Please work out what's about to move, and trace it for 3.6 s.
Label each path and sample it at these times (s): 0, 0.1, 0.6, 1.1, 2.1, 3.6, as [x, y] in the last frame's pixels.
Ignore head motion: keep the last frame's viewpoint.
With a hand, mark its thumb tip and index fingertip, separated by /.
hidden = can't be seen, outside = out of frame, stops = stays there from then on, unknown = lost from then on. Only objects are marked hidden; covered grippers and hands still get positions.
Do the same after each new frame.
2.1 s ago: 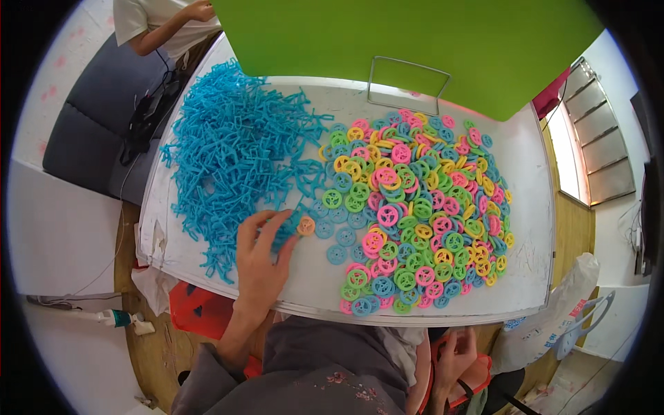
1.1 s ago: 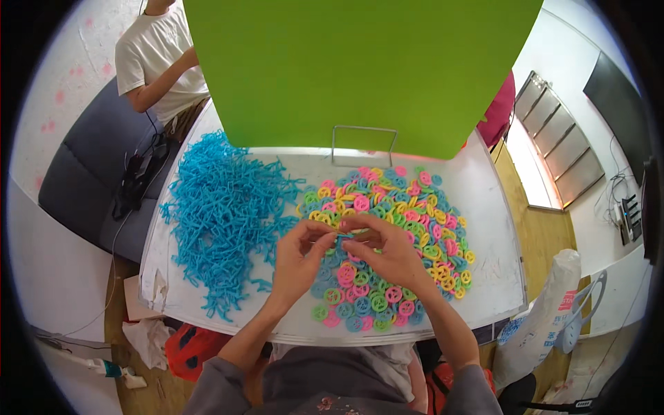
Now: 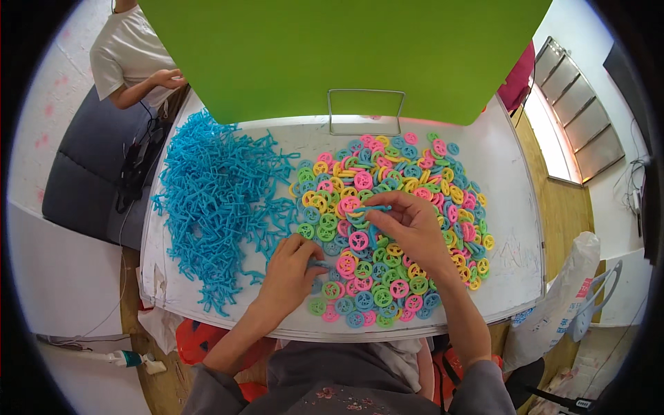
blue plastic toy bicycle frame: [371, 210] [378, 212] [381, 242] [381, 245] [369, 247] [360, 225]
light blue plastic wheel: [322, 267] [329, 249] [352, 223] [349, 229] [349, 228] [340, 216]
left hand: [317, 266]/[318, 253] [320, 258]/[320, 244] [345, 224]/[351, 215] [348, 230]/[349, 225] [345, 231]/[350, 222] [335, 220]/[340, 201]
right hand: [371, 213]/[366, 203] [372, 218]/[370, 209] [371, 228]/[370, 230] [371, 228]/[368, 238] [362, 239]/[367, 238] [357, 233]/[363, 217]

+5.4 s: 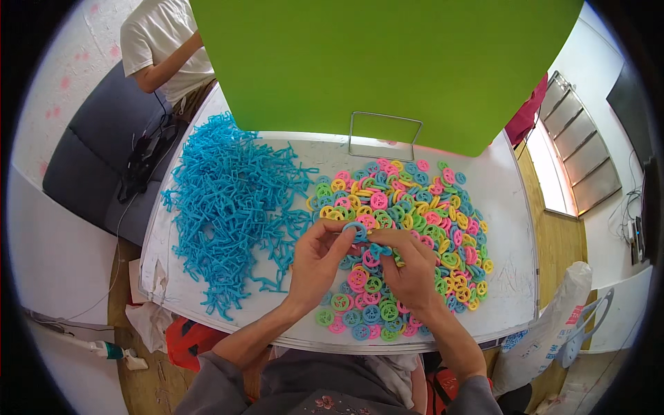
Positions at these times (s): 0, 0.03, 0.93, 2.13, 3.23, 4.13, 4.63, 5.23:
blue plastic toy bicycle frame: [378, 249] [377, 249] [378, 249] [381, 245] [382, 247] [377, 240] [401, 220] [380, 229]
light blue plastic wheel: [355, 232] [355, 232] [359, 232] [360, 236] [359, 234] [358, 234] [393, 203] [382, 208]
left hand: [349, 233]/[353, 227] [349, 233]/[353, 227] [351, 235]/[355, 231] [351, 241]/[362, 218] [354, 241]/[359, 220] [349, 241]/[355, 226] [310, 254]/[311, 240] [351, 238]/[350, 225]
right hand: [382, 251]/[375, 236] [381, 251]/[375, 235] [369, 241]/[377, 232] [372, 248]/[375, 240] [371, 244]/[375, 238] [376, 247]/[380, 219] [400, 221]/[395, 213] [385, 245]/[382, 215]

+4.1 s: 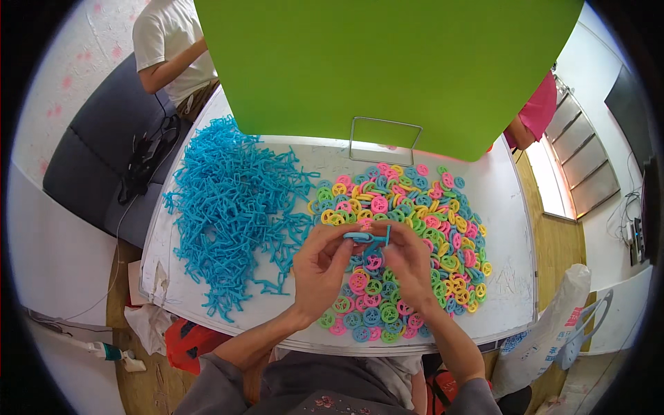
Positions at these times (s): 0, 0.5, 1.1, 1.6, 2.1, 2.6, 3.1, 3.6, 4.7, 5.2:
blue plastic toy bicycle frame: [377, 242] [400, 223] [379, 232] [368, 245] [367, 254] [363, 256] [361, 258] [370, 251] stops
light blue plastic wheel: [358, 237] [392, 206] [381, 210] hidden hidden hidden hidden hidden hidden hidden
light blue plastic wheel: hidden hidden [352, 235] [347, 237] [345, 247] [342, 248] [341, 250] [354, 245] [356, 241] [356, 239]
left hand: [349, 244]/[354, 228] [310, 257]/[310, 242] [351, 240]/[350, 227] [348, 240]/[349, 229] [349, 245]/[345, 244] [350, 247]/[342, 245] [350, 251]/[341, 250] [351, 241]/[361, 233] [348, 239]/[354, 240] [347, 240]/[354, 239]
right hand: [375, 249]/[379, 222] [399, 224]/[394, 216] [384, 248]/[381, 217] [373, 253]/[376, 246] [370, 266]/[379, 261] [367, 267]/[372, 260] [365, 269]/[371, 264] [367, 262]/[375, 260] [366, 258]/[372, 252] [366, 254]/[375, 244]

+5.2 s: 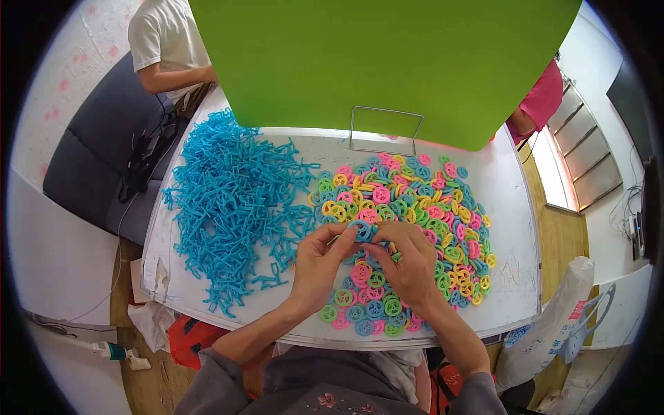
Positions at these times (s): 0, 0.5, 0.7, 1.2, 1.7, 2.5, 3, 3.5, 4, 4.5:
blue plastic toy bicycle frame: [376, 239] [372, 239] [370, 240] [371, 242] [373, 243] [369, 237] [378, 249] [525, 273] [525, 276] [525, 279]
light blue plastic wheel: [359, 231] [356, 231] [356, 233] [358, 235] [365, 236] [343, 235] [354, 244] [515, 265] [522, 269] [525, 270]
left hand: [350, 233]/[356, 232] [351, 233]/[356, 233] [350, 234]/[354, 236] [351, 236]/[356, 240] [357, 240]/[361, 234] [348, 243]/[345, 225] [358, 255]/[357, 239] [392, 341]/[408, 323] [356, 316]/[370, 299] [283, 267]/[283, 254]
right hand: [369, 247]/[379, 237] [365, 248]/[374, 237] [363, 249]/[373, 241] [364, 249]/[373, 246] [370, 243]/[378, 239] [377, 247]/[379, 224] [386, 259]/[390, 237] [531, 268]/[526, 275] [519, 273]/[529, 268] [468, 287]/[474, 279]

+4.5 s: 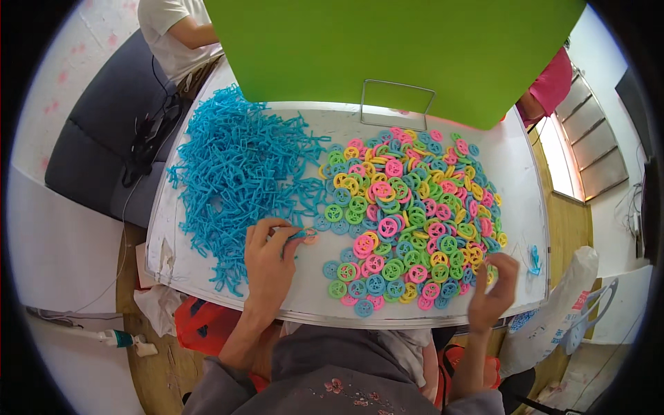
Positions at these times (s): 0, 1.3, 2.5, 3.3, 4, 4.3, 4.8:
blue plastic toy bicycle frame: [296, 237] [431, 204] [417, 217] [416, 218] [415, 214] [417, 214] [430, 221]
yellow plastic wheel: hidden [381, 199] [392, 208] [396, 208] [396, 211] [395, 208] [406, 214]
left hand: [296, 242]/[296, 228] [381, 209]/[389, 189] [392, 209]/[391, 204] [389, 211]/[391, 206] [390, 214]/[391, 211] [387, 213]/[385, 209] [397, 220]/[403, 203]
right hand: [483, 266]/[489, 259] [422, 211]/[424, 199] [417, 224]/[420, 211] [416, 219]/[410, 218] [419, 215]/[410, 221] [417, 218]/[410, 215] [423, 224]/[426, 213]

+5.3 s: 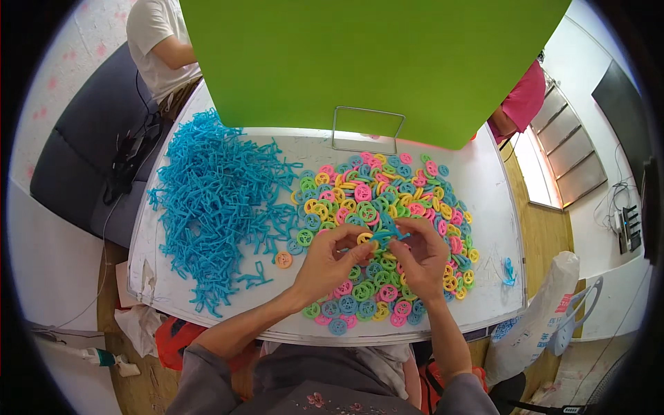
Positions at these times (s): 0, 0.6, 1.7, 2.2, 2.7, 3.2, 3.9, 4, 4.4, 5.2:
blue plastic toy bicycle frame: [388, 236] [394, 238] [389, 246] [393, 248] [388, 249] [387, 250] [382, 244] [381, 244] [383, 251] [372, 245]
yellow plastic wheel: [366, 241] [380, 254] hidden hidden [381, 266] [381, 268] [379, 271] [379, 271] [377, 272] hidden
left hand: [368, 246]/[369, 234] [381, 262]/[383, 248] [361, 238]/[367, 228] [362, 243]/[369, 231] [364, 241]/[368, 230] [365, 242]/[369, 231] [355, 232]/[361, 219] [355, 231]/[361, 217] [364, 240]/[369, 228] [357, 234]/[363, 220]
right hand: [392, 245]/[398, 218] [400, 244]/[399, 229] [393, 245]/[381, 246] [385, 246]/[384, 240] [380, 241]/[380, 235] [383, 240]/[383, 233] [376, 244]/[379, 232] [376, 244]/[379, 233] [380, 243]/[386, 235] [371, 249]/[376, 238]

